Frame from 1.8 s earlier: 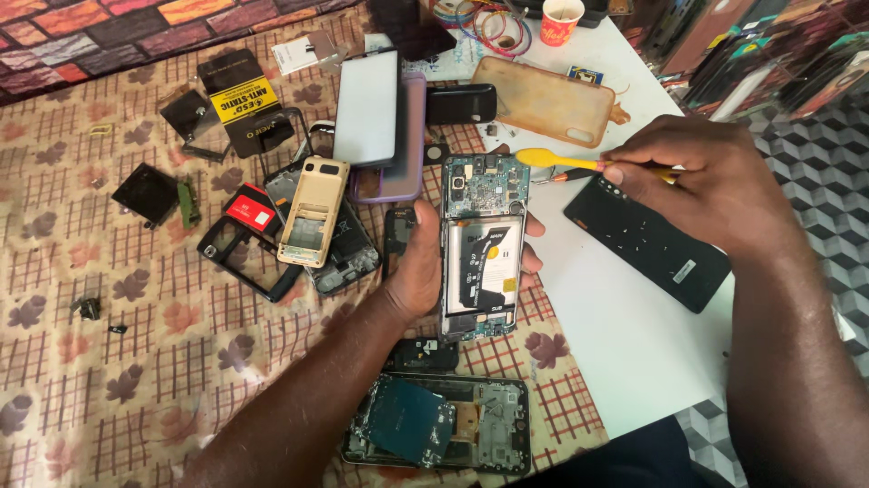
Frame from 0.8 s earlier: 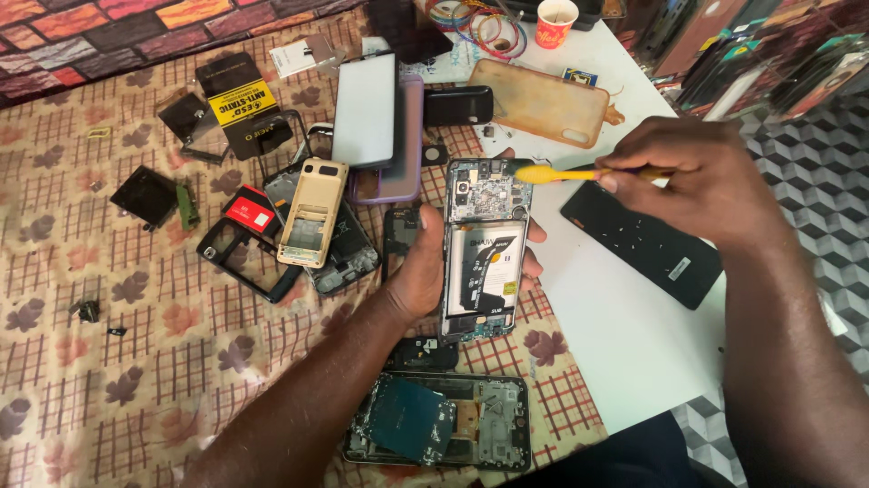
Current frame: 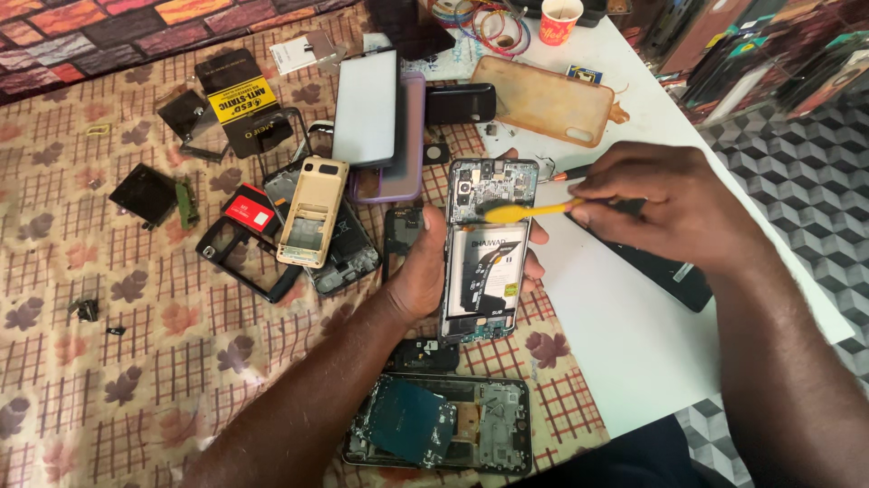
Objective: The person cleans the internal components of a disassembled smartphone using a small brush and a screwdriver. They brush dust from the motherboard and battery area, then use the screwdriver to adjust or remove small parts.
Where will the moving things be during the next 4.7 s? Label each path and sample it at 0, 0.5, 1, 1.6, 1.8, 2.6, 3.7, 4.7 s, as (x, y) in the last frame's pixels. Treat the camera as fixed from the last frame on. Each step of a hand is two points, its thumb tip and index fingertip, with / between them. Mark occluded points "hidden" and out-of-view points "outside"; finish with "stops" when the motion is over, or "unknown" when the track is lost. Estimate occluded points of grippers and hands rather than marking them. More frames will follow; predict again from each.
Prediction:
yellow and purple toothbrush: (566, 207) (584, 196) (591, 195) (606, 209) (588, 213) (586, 212) (624, 174) (607, 196)
left hand: (419, 209)/(538, 230) (417, 214)/(534, 223) (437, 209)/(526, 209) (482, 274)/(524, 198) (482, 265)/(525, 204) (479, 268)/(521, 204) (482, 270)/(524, 212) (480, 269)/(526, 212)
right hand: (586, 211)/(588, 190) (596, 201)/(595, 186) (602, 205)/(599, 184) (626, 217)/(621, 199) (608, 227)/(600, 205) (602, 226)/(592, 204) (641, 183)/(648, 166) (625, 208)/(619, 182)

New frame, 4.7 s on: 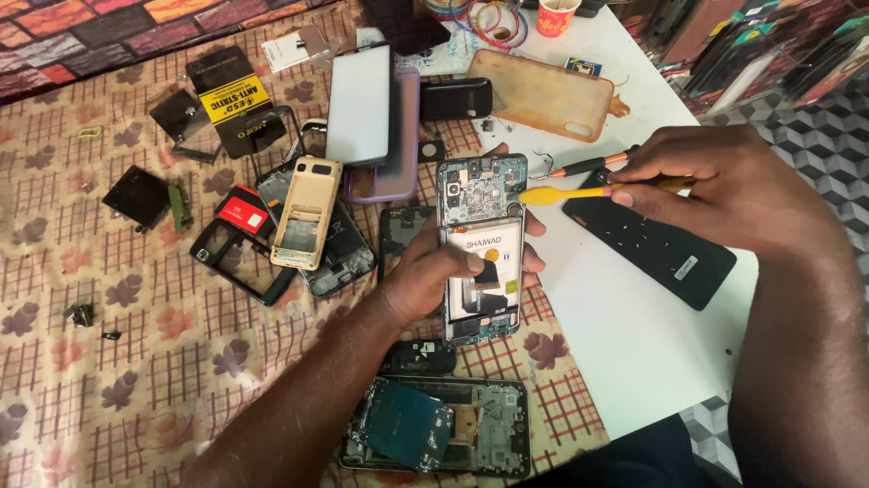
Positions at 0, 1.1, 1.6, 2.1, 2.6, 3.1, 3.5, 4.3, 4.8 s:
yellow and purple toothbrush: (604, 191) (595, 252) (529, 303) (536, 305) (530, 303) (523, 305) (529, 308) (534, 306) (560, 253)
left hand: (475, 268)/(521, 209) (484, 270)/(507, 200) (493, 271)/(516, 218) (494, 274)/(509, 220) (495, 277)/(505, 224) (497, 280)/(506, 227) (482, 287)/(506, 169) (492, 285)/(512, 161) (476, 253)/(513, 172)
right hand: (623, 203)/(616, 177) (531, 239)/(546, 227) (516, 264)/(489, 238) (517, 270)/(491, 234) (515, 266)/(489, 230) (520, 274)/(486, 232) (521, 265)/(490, 231) (514, 268)/(493, 232) (522, 238)/(531, 177)

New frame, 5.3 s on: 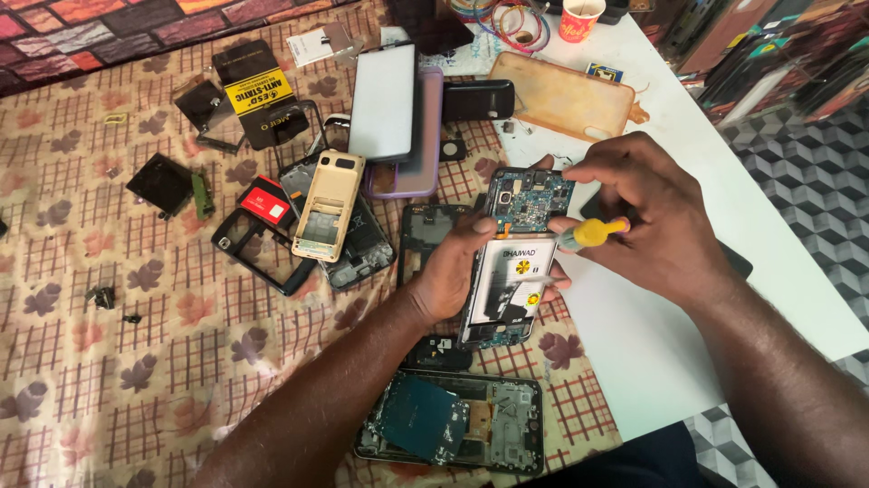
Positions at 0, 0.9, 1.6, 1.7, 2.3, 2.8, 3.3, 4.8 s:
yellow and purple toothbrush: (608, 229) (609, 207) (673, 190) (636, 202) (645, 182) (636, 174) (645, 168) (609, 171)
left hand: (488, 220)/(551, 215) (488, 215)/(556, 216) (494, 220)/(552, 206) (495, 223)/(552, 203) (500, 224)/(552, 192) (499, 224)/(549, 183) (506, 233)/(544, 184) (521, 229)/(544, 197)
right hand: (561, 232)/(566, 176) (573, 229)/(585, 173) (607, 203)/(601, 174) (588, 215)/(587, 185) (579, 210)/(576, 186) (577, 214)/(574, 186) (581, 209)/(576, 182) (647, 175)/(631, 158)

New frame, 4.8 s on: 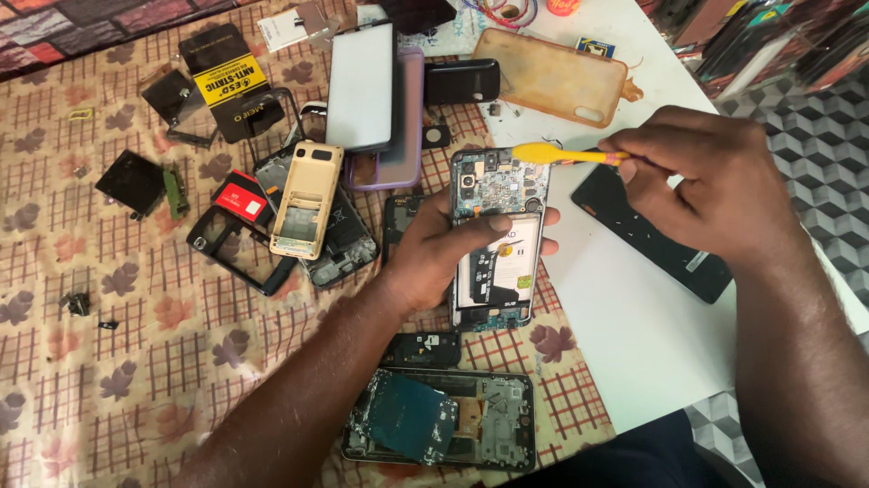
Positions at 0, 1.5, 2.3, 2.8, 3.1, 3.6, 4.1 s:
yellow and purple toothbrush: (595, 157) (599, 158) (559, 186) (614, 161) (551, 134) (561, 131) (622, 105)
left hand: (503, 220)/(527, 186) (509, 216)/(525, 203) (505, 213)/(523, 197) (511, 216)/(527, 206) stops
right hand: (634, 160)/(617, 142) (619, 170)/(624, 157) (585, 186)/(597, 172) (556, 179)/(561, 152) (513, 175)/(513, 149) (514, 178)/(515, 155) (546, 157)/(542, 150)

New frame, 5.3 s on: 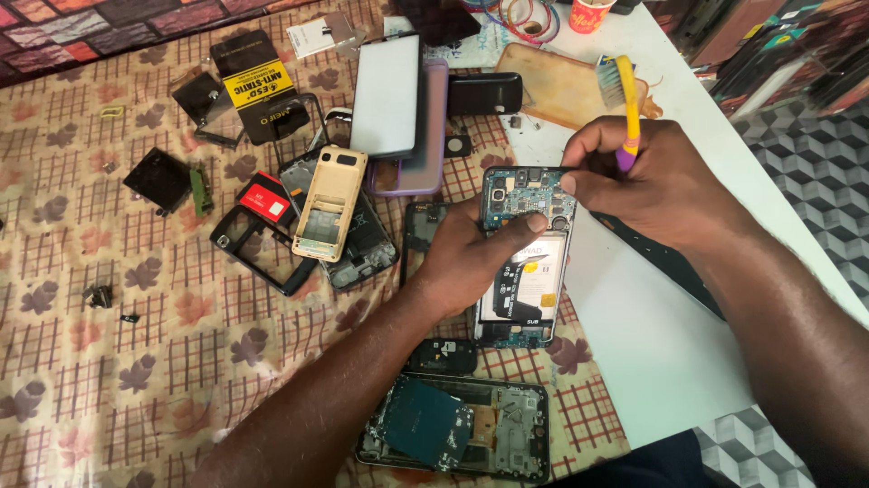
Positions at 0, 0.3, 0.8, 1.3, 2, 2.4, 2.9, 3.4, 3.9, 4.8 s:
opened smartphone with exposed motherboard and battery: (524, 253) (524, 254) (525, 253) (523, 252) (523, 253) (526, 252) (526, 252) (525, 253) (515, 245) (514, 239)
yellow and purple toothbrush: (633, 133) (632, 134) (612, 143) (592, 157) (565, 168) (579, 160) (573, 173) (567, 182) (625, 150) (589, 170)
left hand: (538, 224)/(547, 215) (540, 225)/(542, 222) (536, 224)/(537, 222) (533, 220)/(535, 211) (532, 219)/(534, 213) (534, 221)/(536, 212) (534, 220)/(536, 210) (532, 222)/(534, 208) (518, 210)/(520, 202) (516, 205)/(515, 188)
right hand: (566, 186)/(572, 177) (557, 190)/(561, 173) (549, 198)/(554, 183) (594, 164)/(587, 157) (583, 173)/(592, 156) (582, 174)/(593, 153) (579, 182)/(601, 162) (573, 181)/(598, 165) (637, 157)/(647, 143) (605, 181)/(614, 160)

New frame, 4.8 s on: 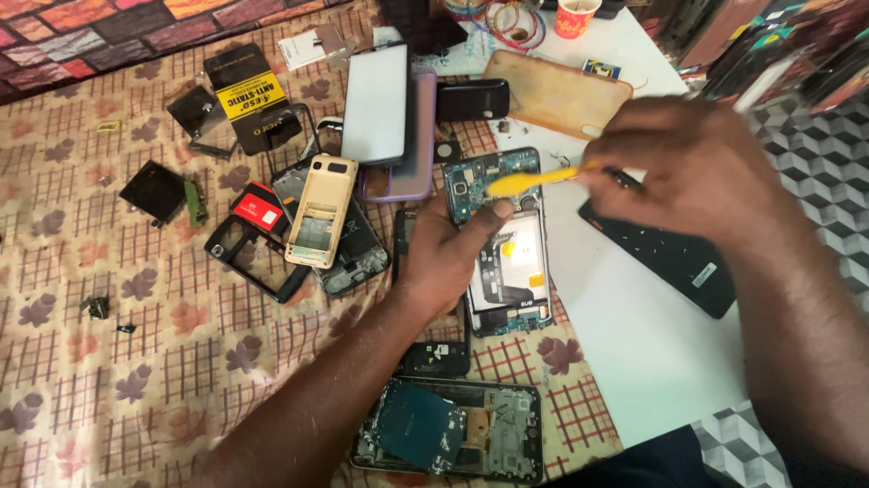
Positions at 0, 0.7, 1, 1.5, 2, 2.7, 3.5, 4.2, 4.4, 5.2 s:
opened smartphone with exposed motherboard and battery: (502, 241) (499, 240) (500, 242) (499, 240) (496, 239) (492, 235) (499, 231) (495, 227) stops
yellow and purple toothbrush: (572, 172) (569, 177) (560, 184) (573, 173) (571, 179) (588, 183) (573, 167) (617, 209) (555, 232) (576, 227)
left hand: (503, 208)/(502, 192) (504, 209)/(506, 191) (506, 210)/(505, 192) (504, 209)/(505, 194) (494, 216)/(497, 194) (483, 208)/(482, 185) (495, 209)/(502, 187) (475, 196)/(481, 172) stops
right hand: (588, 183)/(596, 162) (581, 174)/(595, 159) (584, 183)/(594, 165) (592, 185)/(596, 165) (585, 186)/(590, 165) (604, 190)/(604, 174) (530, 215)/(532, 175) (543, 251)/(522, 202) (527, 252)/(502, 223) (516, 233)/(509, 218)

